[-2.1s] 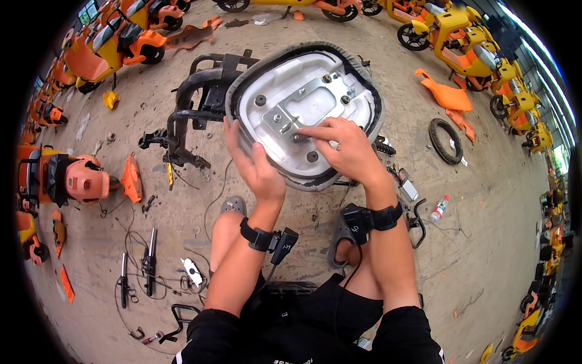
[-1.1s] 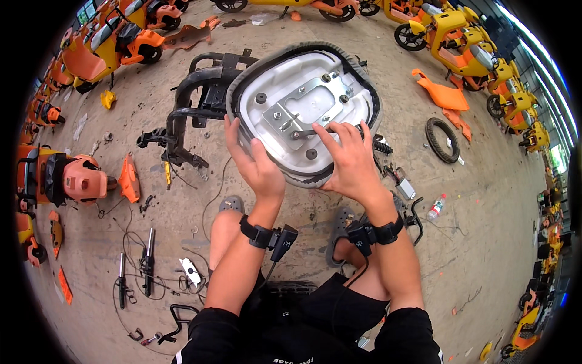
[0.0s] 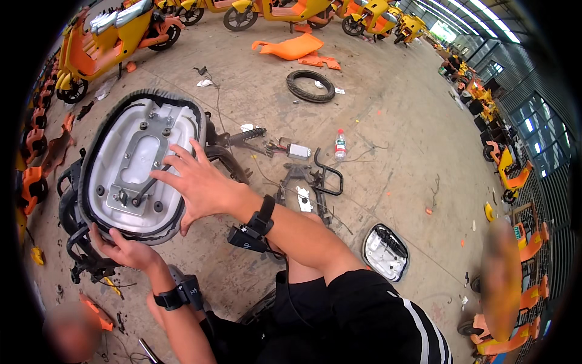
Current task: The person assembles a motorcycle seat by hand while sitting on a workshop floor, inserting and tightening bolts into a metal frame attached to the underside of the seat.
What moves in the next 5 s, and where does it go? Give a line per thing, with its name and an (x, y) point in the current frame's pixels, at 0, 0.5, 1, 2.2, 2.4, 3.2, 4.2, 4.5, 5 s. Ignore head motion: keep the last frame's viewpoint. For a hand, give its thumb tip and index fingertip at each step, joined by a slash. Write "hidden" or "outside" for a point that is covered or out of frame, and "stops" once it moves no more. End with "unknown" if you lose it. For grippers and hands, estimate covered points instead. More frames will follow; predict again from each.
grey scooter seat with white underside and metal bracket: (143, 164) (139, 170) (136, 173) (141, 172) (141, 174) (142, 173) (152, 164) (140, 166) (142, 168)
L-shaped metal socket wrench: (148, 186) (149, 187) (149, 186) (160, 177) (157, 179) (157, 180) (158, 178) (148, 186) (160, 180)
left hand: (109, 231)/(92, 224) (112, 226)/(100, 226) (163, 221)/(185, 224) (174, 217)/(193, 227) (172, 219)/(190, 230) (171, 224)/(189, 236) (162, 237)/(173, 241) (158, 239)/(172, 244) (160, 230)/(175, 243)
right hand: (186, 231)/(155, 173) (185, 226)/(154, 175) (189, 223)/(155, 172) (162, 178)/(174, 169) (156, 181)/(173, 171) (161, 182)/(169, 170) (156, 183)/(167, 173) (153, 190)/(162, 179) (165, 176)/(172, 171)

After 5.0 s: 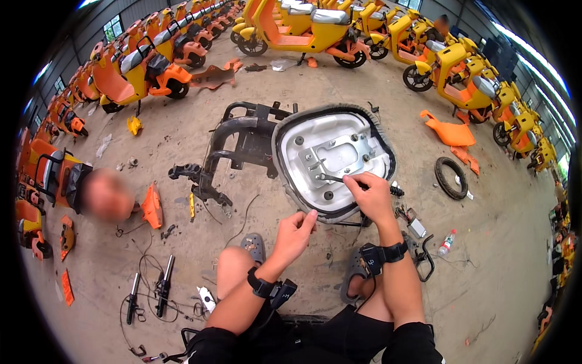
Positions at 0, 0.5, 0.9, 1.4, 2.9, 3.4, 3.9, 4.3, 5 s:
grey scooter seat with white underside and metal bracket: (334, 161) (331, 162) (333, 162) (332, 161) (338, 158) (336, 162) (335, 157) (340, 158) (347, 152)
L-shaped metal socket wrench: (340, 179) (335, 180) (334, 182) (328, 184) (324, 181) (321, 183) (331, 180) (339, 178) (371, 154)
left hand: (314, 212)/(313, 228) (307, 205)/(310, 228) (311, 205)/(314, 230) (308, 206)/(309, 226) (320, 211)/(325, 232) (323, 212)/(325, 225) (329, 208)/(332, 225) (334, 204)/(340, 224) (304, 197)/(307, 220)
right hand: (347, 180)/(351, 180) (345, 180)/(348, 179) (341, 185)/(343, 186) (331, 188)/(331, 189) (330, 188)/(325, 192) (326, 188)/(324, 186) (330, 190)/(333, 170) (339, 184)/(342, 171) (368, 167)/(369, 164)

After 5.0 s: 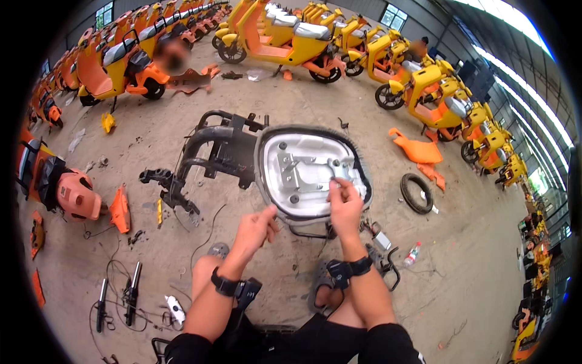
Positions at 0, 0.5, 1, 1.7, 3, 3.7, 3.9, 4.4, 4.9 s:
grey scooter seat with white underside and metal bracket: (312, 174) (308, 183) (307, 182) (308, 178) (267, 179) (268, 174) (266, 172) stops
L-shaped metal socket wrench: (335, 177) (373, 226) (333, 235) (334, 233) (297, 177) (268, 192) (262, 184) (257, 192) (258, 192)
left hand: (269, 216)/(271, 238) (271, 206)/(260, 202) (272, 217)/(253, 195) (276, 219)/(255, 192) (265, 221)/(269, 238) (260, 217)/(265, 236) (249, 209)/(257, 229) (245, 205)/(251, 226) (245, 205)/(250, 226)
right hand: (331, 188)/(333, 186) (359, 213)/(364, 214) (328, 217)/(329, 221) (332, 219)/(332, 219) (291, 190)/(291, 178) (267, 196)/(273, 190) (266, 190)/(267, 186) (259, 186)/(262, 184) (259, 185)/(266, 183)

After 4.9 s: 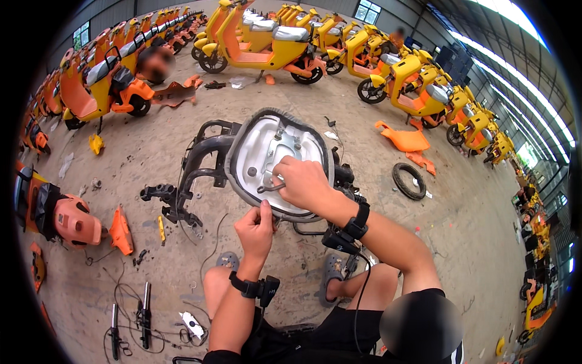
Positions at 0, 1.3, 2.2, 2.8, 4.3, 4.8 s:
L-shaped metal socket wrench: (275, 187) (264, 177) (297, 143) (477, 145) (338, 213) (340, 214)
left hand: (266, 201)/(272, 221) (261, 202)/(264, 219) (252, 197)/(257, 217) (250, 195)/(256, 215) (253, 204)/(258, 223) (260, 205)/(266, 222)
right hand: (275, 181)/(281, 179) (272, 181)/(277, 177) (295, 151)/(296, 146) (483, 137)/(481, 133) (346, 204)/(336, 197) (350, 201)/(342, 194)

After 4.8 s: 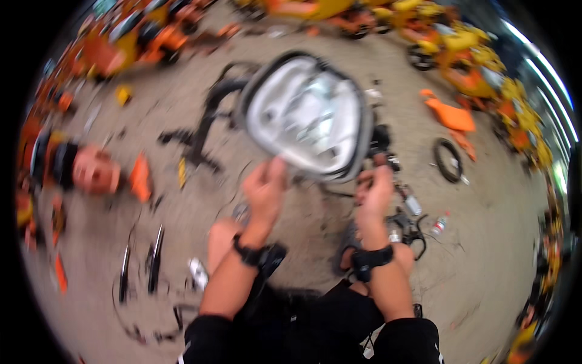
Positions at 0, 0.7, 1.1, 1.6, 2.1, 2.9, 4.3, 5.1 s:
L-shaped metal socket wrench: (369, 180) (389, 190) (449, 243) (517, 228) (361, 177) (313, 132) (283, 192) (288, 166)
left hand: (275, 158)/(280, 177) (83, 272)/(67, 185) unknown
right hand: (383, 167)/(375, 158) (473, 163)/(449, 115) (491, 254)/(510, 227) (544, 243)/(552, 207) (362, 171)/(352, 170) (327, 144)/(318, 132) (285, 202)/(283, 186) (307, 186)/(317, 162)

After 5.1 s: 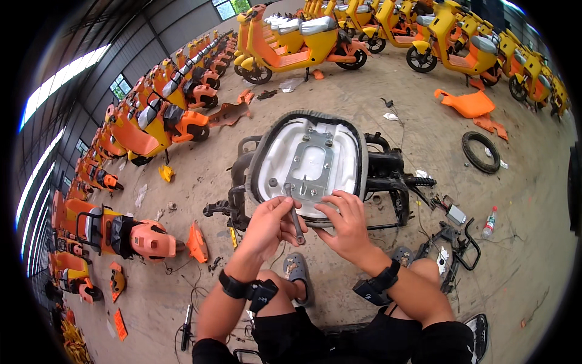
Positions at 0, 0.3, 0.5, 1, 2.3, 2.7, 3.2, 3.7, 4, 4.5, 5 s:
L-shaped metal socket wrench: (295, 217) (297, 212) (284, 204) (276, 178) (290, 177) (279, 171) (275, 178) (284, 184) (289, 188) (292, 186) (296, 184)
left hand: (288, 197)/(298, 206) (293, 193)/(301, 206) (286, 196)/(285, 212) (280, 184)/(264, 175) (290, 189)/(282, 183) (280, 181)/(274, 175) (273, 185)/(267, 182) (286, 188)/(291, 178) (288, 191)/(292, 186) (294, 191)/(292, 189) (293, 188)/(297, 183)
right hand: (321, 229)/(320, 207) (320, 229)/(316, 207) (320, 229)/(315, 209) (319, 226)/(314, 217) (316, 225)/(312, 218) (316, 226)/(312, 218) (319, 226)/(313, 217) (320, 226)/(314, 218) (322, 224)/(315, 215) stops

